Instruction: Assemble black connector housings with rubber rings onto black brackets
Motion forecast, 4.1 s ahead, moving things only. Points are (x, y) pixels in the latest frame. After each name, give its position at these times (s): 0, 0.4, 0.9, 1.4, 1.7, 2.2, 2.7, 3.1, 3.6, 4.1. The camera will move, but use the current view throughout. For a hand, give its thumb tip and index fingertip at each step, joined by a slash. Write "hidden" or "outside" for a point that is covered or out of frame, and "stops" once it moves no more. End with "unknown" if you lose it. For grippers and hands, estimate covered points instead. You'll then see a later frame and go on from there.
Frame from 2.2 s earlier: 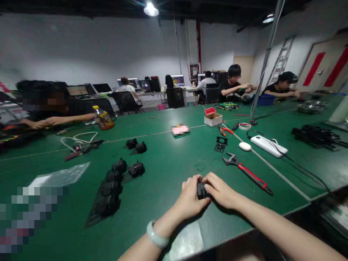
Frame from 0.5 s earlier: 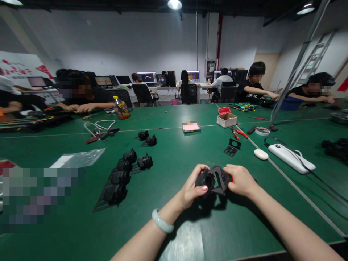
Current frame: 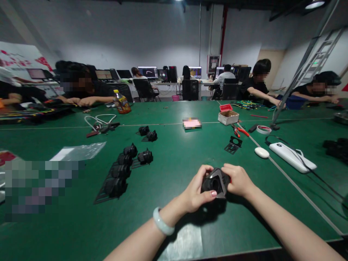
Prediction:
adjustable wrench with red and black handle: (227, 180) (228, 181) (229, 182) (230, 189) (230, 188) (233, 181) (237, 174) (241, 169) (288, 167) (275, 187)
black connector housing with bracket: (210, 186) (214, 189) (215, 194) (220, 205) (220, 202) (220, 195) (219, 187) (216, 180) (165, 177) (196, 180)
left hand: (218, 195)/(216, 174) (221, 203)/(219, 175) (225, 209)/(222, 178) (233, 228)/(229, 188) (232, 226)/(229, 187) (229, 215)/(225, 181) (224, 200)/(222, 176) (222, 186)/(218, 170) (172, 179)/(166, 166) (204, 189)/(199, 170)
right hand: (227, 180)/(226, 180) (224, 179)/(225, 179) (223, 178)/(226, 180) (224, 175)/(230, 182) (224, 175)/(229, 181) (227, 170)/(233, 174) (232, 165)/(237, 169) (237, 162)/(241, 165) (281, 165)/(282, 165) (261, 179)/(268, 181)

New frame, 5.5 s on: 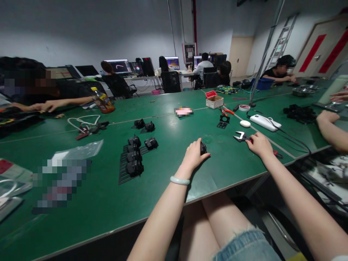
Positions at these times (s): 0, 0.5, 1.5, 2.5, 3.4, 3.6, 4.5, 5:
right hand: (248, 141)/(252, 141) (249, 139)/(253, 138) (206, 148)/(203, 141) stops

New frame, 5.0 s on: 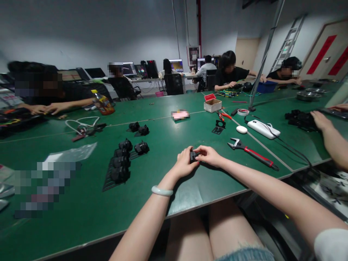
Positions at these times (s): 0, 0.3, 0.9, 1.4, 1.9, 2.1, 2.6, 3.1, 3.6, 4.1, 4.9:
black connector housing with bracket: (193, 156) (193, 156) (192, 158) (191, 158) (181, 147) (180, 147) stops
left hand: (198, 163)/(194, 147) (198, 163)/(194, 149) (196, 164)/(194, 149) (195, 164)/(194, 148) (186, 153)/(183, 138) (184, 153)/(181, 139) (182, 156)/(181, 141) (183, 156)/(181, 141) stops
right hand: (197, 160)/(194, 153) (196, 159)/(194, 154) (196, 161)/(193, 155) (196, 160)/(191, 153) (193, 150)/(188, 145) (186, 147)/(181, 139) (184, 150)/(178, 145) (185, 150)/(178, 145) (184, 150)/(181, 149) (182, 150)/(182, 146) (183, 146)/(184, 151)

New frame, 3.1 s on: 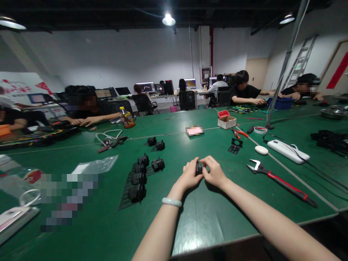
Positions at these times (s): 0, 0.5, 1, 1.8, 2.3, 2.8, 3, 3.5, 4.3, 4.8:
black connector housing with bracket: (199, 168) (198, 168) (198, 167) (199, 168) (199, 168) (197, 168) (194, 168) (189, 165) (182, 160) (180, 156)
left hand: (202, 175)/(200, 158) (203, 174)/(199, 158) (202, 174)/(199, 158) (202, 175)/(198, 160) (202, 173)/(198, 160) (199, 173)/(197, 158) (199, 174)/(195, 157) (189, 170)/(190, 166) (180, 163)/(176, 151) (167, 176)/(173, 165)
right hand: (205, 168)/(199, 163) (204, 169)/(201, 168) (202, 169)/(201, 164) (203, 165)/(203, 169) (201, 169)/(201, 168) (201, 173)/(197, 166) (202, 174)/(196, 164) (194, 178)/(191, 167) (191, 167)/(188, 159) (198, 176)/(193, 171)

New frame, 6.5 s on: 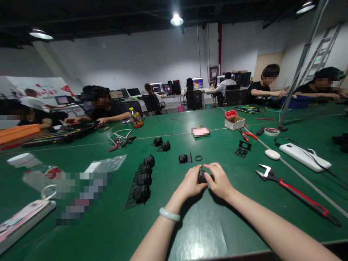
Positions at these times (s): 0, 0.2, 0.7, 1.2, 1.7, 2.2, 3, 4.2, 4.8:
black connector housing with bracket: (202, 175) (203, 177) (202, 176) (202, 175) (203, 176) (203, 176) (202, 175) (187, 170) (185, 168)
left hand: (206, 184)/(204, 167) (207, 185)/(204, 166) (205, 181)/(204, 170) (205, 182)/(204, 171) (206, 182)/(204, 170) (206, 182)/(203, 170) (207, 182)/(204, 169) (189, 169)/(190, 164) (155, 188)/(150, 174)
right hand: (207, 176)/(205, 175) (208, 175)/(208, 182) (207, 175)/(206, 180) (206, 176)/(204, 175) (209, 172)/(208, 177) (211, 168)/(211, 179) (207, 178)/(202, 169) (194, 170)/(193, 164) (199, 174)/(199, 169)

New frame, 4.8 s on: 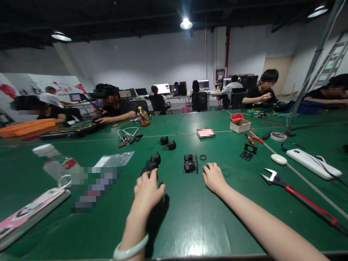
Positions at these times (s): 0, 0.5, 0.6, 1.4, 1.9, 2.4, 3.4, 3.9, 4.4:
black connector housing with bracket: (148, 186) (187, 198) (209, 190) (217, 179) (212, 182) (212, 182) (210, 182) stops
left hand: (162, 183)/(158, 169) (190, 207)/(190, 186) (212, 204)/(210, 180) (223, 191)/(220, 173) (219, 195)/(216, 178) (219, 197)/(216, 179) (215, 191)/(214, 175) (214, 190)/(213, 176) (213, 193)/(211, 177)
right hand: (204, 173)/(204, 168) (207, 175)/(202, 171) (211, 181)/(206, 176) (221, 183)/(215, 174) (217, 188)/(214, 182) (219, 189)/(213, 184) (218, 188)/(215, 183) (216, 188)/(214, 188) (216, 193)/(211, 192)

